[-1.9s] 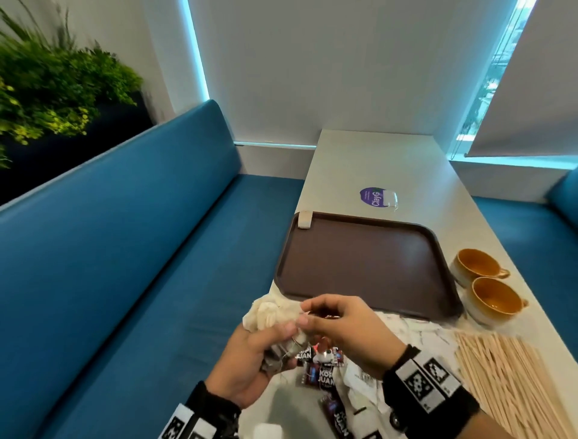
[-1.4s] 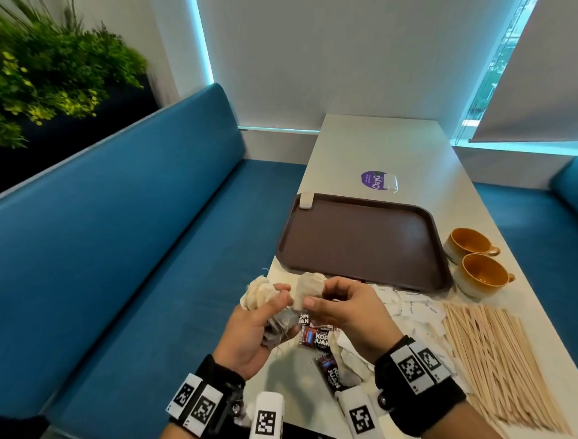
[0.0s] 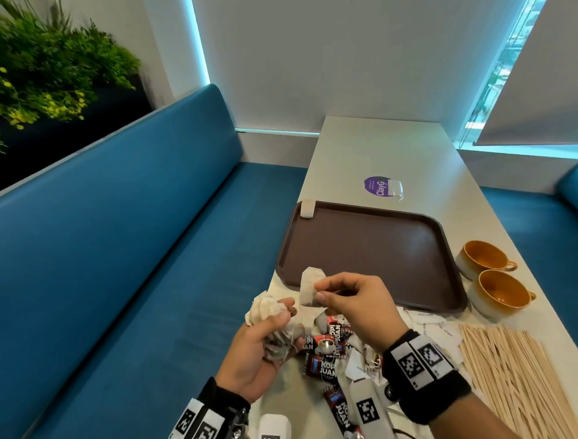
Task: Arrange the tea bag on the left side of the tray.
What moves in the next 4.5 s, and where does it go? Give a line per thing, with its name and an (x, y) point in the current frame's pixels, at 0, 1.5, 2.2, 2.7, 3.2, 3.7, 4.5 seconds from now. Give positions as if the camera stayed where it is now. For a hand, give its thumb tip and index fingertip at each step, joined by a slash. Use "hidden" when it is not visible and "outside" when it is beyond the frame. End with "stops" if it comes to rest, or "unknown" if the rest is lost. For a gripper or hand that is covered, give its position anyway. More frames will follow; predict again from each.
bunch of white tea bags: (273, 324) (258, 305) (272, 334) (292, 364) (295, 354) (283, 340) (260, 327)
white tea bag: (312, 286) (304, 214) stops
white tea bag: hidden hidden hidden (333, 341) (323, 327) (315, 315) (315, 221)
left hand: (297, 318)/(298, 303) (271, 314)/(272, 295) (300, 351)/(292, 324) (325, 388)/(322, 359) (335, 363)/(331, 340) (325, 343)/(320, 331) (280, 333)/(286, 326)
right hand: (319, 297)/(318, 290) (309, 212)/(311, 213) (305, 323)/(305, 312) (336, 322)/(333, 330) (338, 317)/(337, 321) (332, 306)/(329, 307) (319, 217)/(317, 220)

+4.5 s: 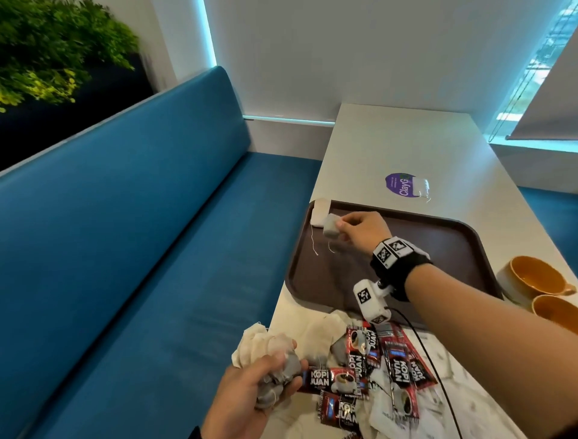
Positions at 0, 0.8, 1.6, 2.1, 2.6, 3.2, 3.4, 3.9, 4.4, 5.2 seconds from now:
bunch of white tea bags: (266, 359) (272, 361) (270, 366) (285, 424) (295, 425) (281, 400) (275, 388) (261, 375) (270, 368) (269, 388)
white tea bag: (331, 225) (318, 223) (319, 226) (319, 226) (319, 226) (319, 226) (319, 226) (319, 226) hidden hidden
white tea bag: hidden hidden hidden (337, 398) (352, 395) (330, 357) (332, 326) (332, 243) (314, 232) (315, 235)
left hand: (291, 369)/(298, 357) (272, 389)/(258, 357) (303, 398)/(296, 344) (334, 413)/(328, 400) outside/(327, 420) (338, 398)/(318, 389) (298, 379)/(308, 361) (284, 383)/(283, 361) (301, 382)/(291, 355) (302, 398)/(296, 376)
right hand: (336, 221)/(335, 225) (318, 227)/(322, 219) (322, 308)/(322, 307) (350, 395)/(351, 393) (374, 389)/(371, 392) (341, 395)/(343, 383) (343, 355)/(344, 344) (337, 254)/(337, 248) (312, 240)/(316, 236) (318, 315)/(318, 315)

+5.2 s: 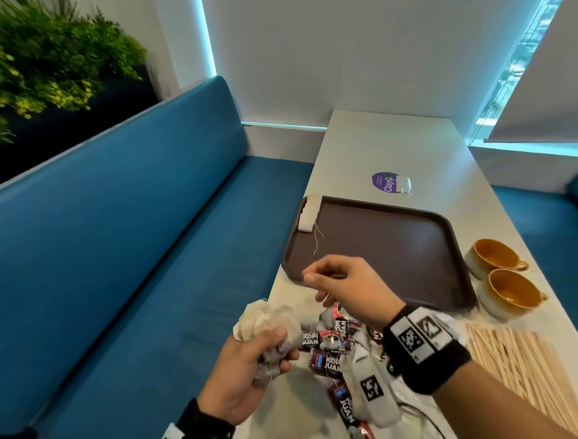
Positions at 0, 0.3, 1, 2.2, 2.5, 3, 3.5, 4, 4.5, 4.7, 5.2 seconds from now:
bunch of white tea bags: (267, 333) (283, 358) (293, 368) (268, 337) (268, 331) (264, 331) (282, 340) (300, 349) (306, 354) (302, 341) (282, 341)
white tea bag: hidden (312, 351) (336, 354) (315, 234) (305, 228) stops
white tea bag: hidden hidden hidden hidden hidden hidden (314, 334) (339, 341) (348, 346) (343, 332) (329, 295)
left hand: (294, 339)/(289, 326) (312, 358)/(314, 343) (340, 385)/(321, 364) (290, 341)/(289, 325) (291, 340)/(282, 311) (287, 346)/(279, 310) (316, 350)/(325, 339) (346, 374)/(338, 348) (353, 370)/(343, 356) (339, 352)/(335, 340) (300, 330)/(310, 324)
right hand: (307, 278)/(307, 279) (310, 343)/(310, 341) (342, 338)/(343, 345) (316, 245)/(318, 235) (305, 234)/(306, 228) (310, 229)/(312, 225) (320, 324)/(320, 318) (344, 333)/(348, 327) (354, 325)/(355, 330) (353, 326)/(368, 326) (334, 318)/(335, 308)

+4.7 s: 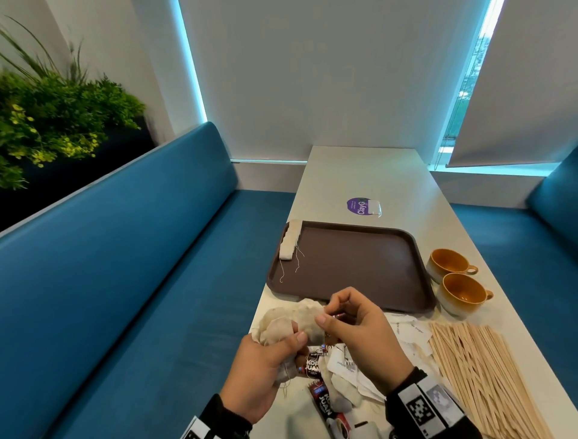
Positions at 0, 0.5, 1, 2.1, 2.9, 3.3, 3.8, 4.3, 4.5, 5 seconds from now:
bunch of white tea bags: (277, 335) (263, 341) (250, 338) (249, 334) (270, 366) (264, 352) (259, 347) (247, 347) (247, 344) (247, 339)
white tea bag: (310, 324) (302, 300) (297, 254) (284, 257) (284, 257) (284, 257) (284, 257) (284, 257) (284, 257) hidden
white tea bag: hidden hidden hidden hidden (301, 361) (301, 361) (295, 354) (326, 276) (318, 240) (283, 264)
left hand: (307, 341)/(304, 333) (278, 330)/(287, 326) (269, 343)/(270, 342) (271, 335)/(274, 330) (302, 380)/(298, 363) (297, 346)/(292, 346) (282, 331)/(286, 339) (265, 354)/(267, 335) (264, 343)/(265, 331) (268, 351)/(267, 335)
right hand: (317, 319)/(328, 316) (307, 318)/(307, 310) (297, 262)/(299, 257) (293, 277)/(291, 275) (309, 339)/(310, 347) (308, 343)/(310, 338) (304, 365)/(298, 346) (325, 288)/(327, 270) (318, 248)/(321, 234) (284, 270)/(284, 263)

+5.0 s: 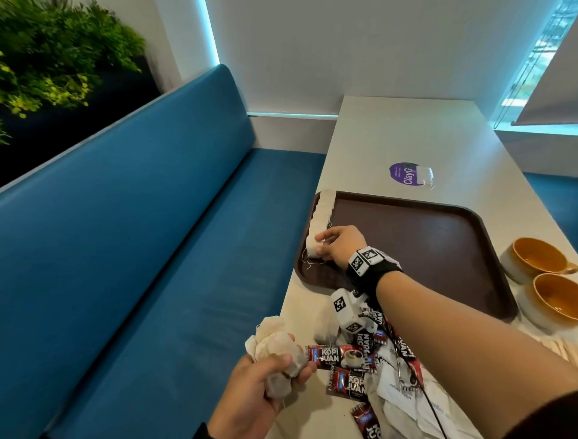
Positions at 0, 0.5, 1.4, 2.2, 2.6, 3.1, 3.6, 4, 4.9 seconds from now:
bunch of white tea bags: (275, 351) (275, 348) (316, 366) (297, 350) (283, 345) (274, 342) (287, 330) (297, 357) (311, 357)
white tea bag: (314, 246) (314, 248) (323, 260) (323, 260) hidden hidden hidden hidden hidden
white tea bag: hidden hidden (355, 342) (361, 302) (323, 250) (312, 256) stops
white tea bag: hidden hidden hidden hidden hidden hidden hidden (332, 356) (350, 341)
left hand: (304, 374)/(299, 344) (296, 365)/(298, 338) (355, 370)/(353, 358) (318, 364)/(321, 334) (302, 349)/(309, 347) (292, 354)/(297, 340) (304, 343)/(309, 328) (325, 355)/(328, 341) (350, 366)/(346, 341)
right hand: (316, 254)/(316, 245) (318, 241)/(318, 238) (371, 322)/(377, 327) (367, 316)/(365, 302) (330, 258)/(330, 248) (310, 259)/(315, 250) (311, 287)/(310, 282) (338, 354)/(339, 346) (357, 369)/(354, 343)

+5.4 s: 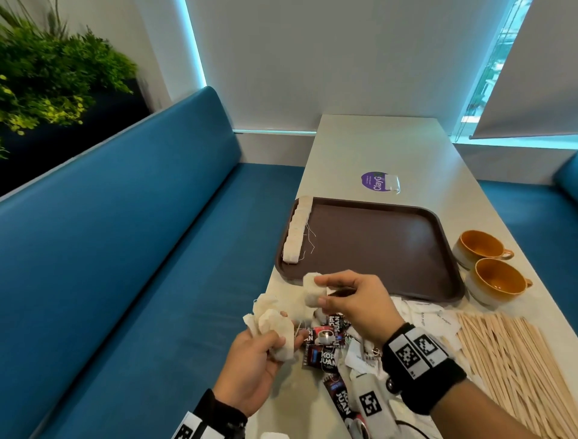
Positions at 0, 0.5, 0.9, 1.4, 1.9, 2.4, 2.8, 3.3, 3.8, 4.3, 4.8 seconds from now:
bunch of white tea bags: (270, 326) (254, 325) (251, 330) (249, 326) (273, 329) (289, 344) (298, 341) (282, 342) (255, 333) (251, 332) (255, 317)
white tea bag: (313, 290) (295, 255) (288, 261) (290, 262) (290, 262) (290, 262) (290, 262) (290, 262) hidden hidden hidden
white tea bag: hidden hidden hidden hidden (300, 334) (339, 321) (330, 319) (320, 301) (289, 260) stops
left hand: (286, 343)/(292, 318) (270, 333)/(270, 323) (270, 337)/(269, 327) (267, 332)/(265, 319) (306, 343)/(308, 324) (313, 336)/(318, 330) (331, 344)/(328, 339) (307, 341)/(307, 331) (269, 350)/(279, 333) (264, 347)/(274, 331) (273, 333)/(277, 322)
right hand: (313, 306)/(316, 282) (300, 258)/(298, 248) (287, 264)/(289, 256) (300, 252)/(298, 249) (311, 324)/(309, 317) (346, 314)/(345, 315) (351, 309)/(354, 301) (323, 315)/(322, 303) (293, 264)/(294, 255) (289, 267)/(289, 262) (295, 263)/(294, 262)

